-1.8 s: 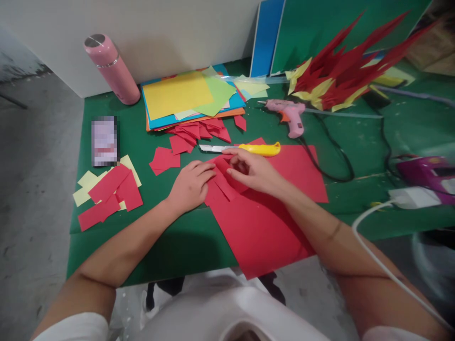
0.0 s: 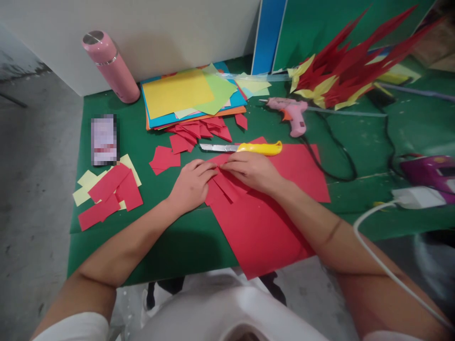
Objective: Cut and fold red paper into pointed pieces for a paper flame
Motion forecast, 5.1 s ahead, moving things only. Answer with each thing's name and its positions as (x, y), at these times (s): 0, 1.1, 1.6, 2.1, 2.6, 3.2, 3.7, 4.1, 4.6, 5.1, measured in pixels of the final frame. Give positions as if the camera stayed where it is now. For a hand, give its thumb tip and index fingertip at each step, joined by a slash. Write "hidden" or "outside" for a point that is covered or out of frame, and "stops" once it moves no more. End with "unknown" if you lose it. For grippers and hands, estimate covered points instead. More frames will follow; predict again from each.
small folded red paper piece: (225, 183) (226, 183) (226, 182) (226, 182) (223, 180) (220, 189) (219, 195) (219, 197) stops
left hand: (204, 178)/(219, 173) (205, 179)/(219, 174) (206, 179)/(218, 174) (204, 179)/(219, 175) (216, 173)/(211, 167) (217, 173)/(213, 179) (219, 174)/(213, 180) (221, 178)/(212, 184) (222, 180)/(212, 187) (221, 184)/(214, 191)
right hand: (227, 165)/(218, 170) (227, 168)/(217, 172) (228, 169)/(219, 171) (231, 165)/(226, 168) (223, 165)/(227, 169) (216, 174)/(221, 175) (217, 177)/(222, 178) stops

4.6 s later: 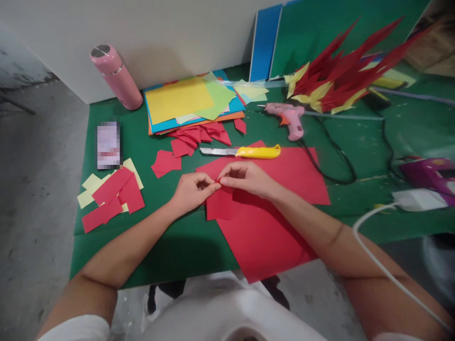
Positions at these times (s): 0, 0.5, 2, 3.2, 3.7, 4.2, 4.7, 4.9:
small folded red paper piece: (219, 200) (220, 202) (219, 197) (220, 204) (220, 202) (223, 190) (228, 191) (229, 190)
left hand: (221, 183)/(212, 190) (221, 187)/(214, 194) (216, 177)/(208, 187) (222, 187)/(216, 195) (222, 185)/(213, 194) (214, 174)/(210, 169) (205, 181)/(221, 179) (206, 182)/(221, 179)
right hand: (218, 183)/(221, 182) (219, 182)/(223, 184) (219, 182)/(224, 185) (219, 183)/(224, 185) (218, 180)/(221, 184) (221, 172)/(227, 177) (225, 174)/(230, 176) (226, 173)/(228, 174)

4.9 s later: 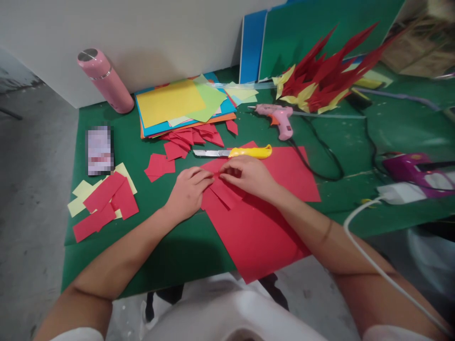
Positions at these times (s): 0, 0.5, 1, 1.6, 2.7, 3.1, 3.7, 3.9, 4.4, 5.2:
right hand: (220, 174)/(222, 175) (219, 175)/(219, 176) (222, 172)/(223, 175) (221, 168)/(222, 175) (224, 177)/(222, 181) (228, 177)/(223, 183) (226, 178)/(222, 181) (225, 178)/(223, 181) (223, 178)/(225, 182) (233, 177)/(236, 180)

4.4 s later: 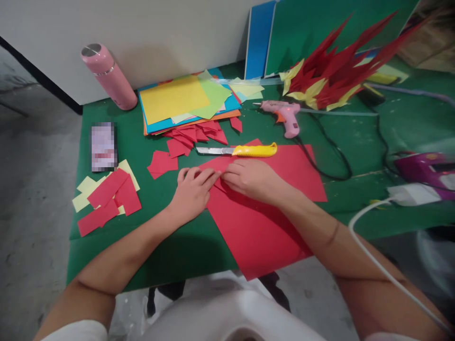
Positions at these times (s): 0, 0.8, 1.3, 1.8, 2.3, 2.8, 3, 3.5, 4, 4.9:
small folded red paper piece: (225, 187) (223, 187) (215, 197) (224, 198) stops
left hand: (205, 186)/(220, 172) (207, 184)/(216, 175) (217, 188)/(209, 183) (212, 187)/(211, 192) (209, 186)/(215, 184) (211, 186)/(215, 184) (211, 184)/(215, 185) (212, 187)/(214, 185) (211, 187)/(212, 189) (213, 187)/(212, 188)
right hand: (226, 176)/(229, 180) (237, 175)/(239, 178) (222, 181)/(216, 185) (222, 187)/(218, 189) (220, 192)/(218, 193) (217, 186)/(220, 189) stops

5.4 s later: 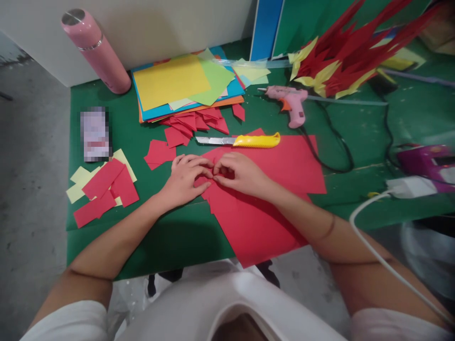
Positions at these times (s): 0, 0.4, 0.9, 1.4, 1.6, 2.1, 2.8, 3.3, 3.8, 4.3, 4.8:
small folded red paper piece: (223, 191) (222, 191) (231, 188) (232, 181) stops
left hand: (209, 182)/(211, 180) (210, 180)/(211, 183) (212, 187)/(217, 189) (218, 196)/(227, 193) (218, 195)/(228, 192) (218, 196)/(229, 190) (217, 191)/(226, 189) (218, 191)/(227, 188) (209, 178)/(215, 179) (210, 178)/(214, 179) (209, 177)/(216, 171)
right hand: (214, 176)/(219, 177) (221, 174)/(225, 175) (227, 166)/(234, 166) (228, 159)/(221, 158) (224, 163)/(220, 160) (221, 161)/(218, 164) (221, 163)/(216, 167) stops

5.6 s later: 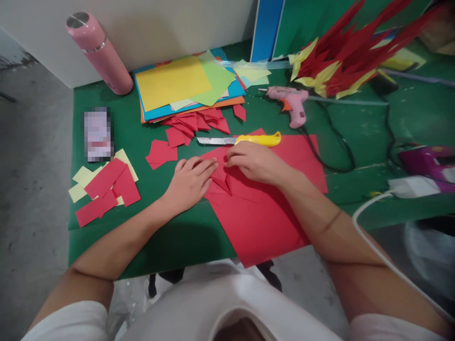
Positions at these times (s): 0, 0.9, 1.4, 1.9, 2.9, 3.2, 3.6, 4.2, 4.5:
small folded red paper piece: (230, 180) (228, 178) (222, 176) (218, 175) stops
left hand: (210, 176)/(219, 165) (218, 183)/(212, 176) (206, 173)/(211, 176) (208, 170)/(210, 172) (211, 171)/(209, 173) (212, 172)/(209, 173) (211, 172)/(210, 174) (210, 172)/(211, 175) (209, 175)/(213, 178)
right hand: (233, 160)/(225, 169) (225, 168)/(219, 169) (225, 170)/(218, 173) (218, 179)/(219, 181) (215, 171)/(222, 174) stops

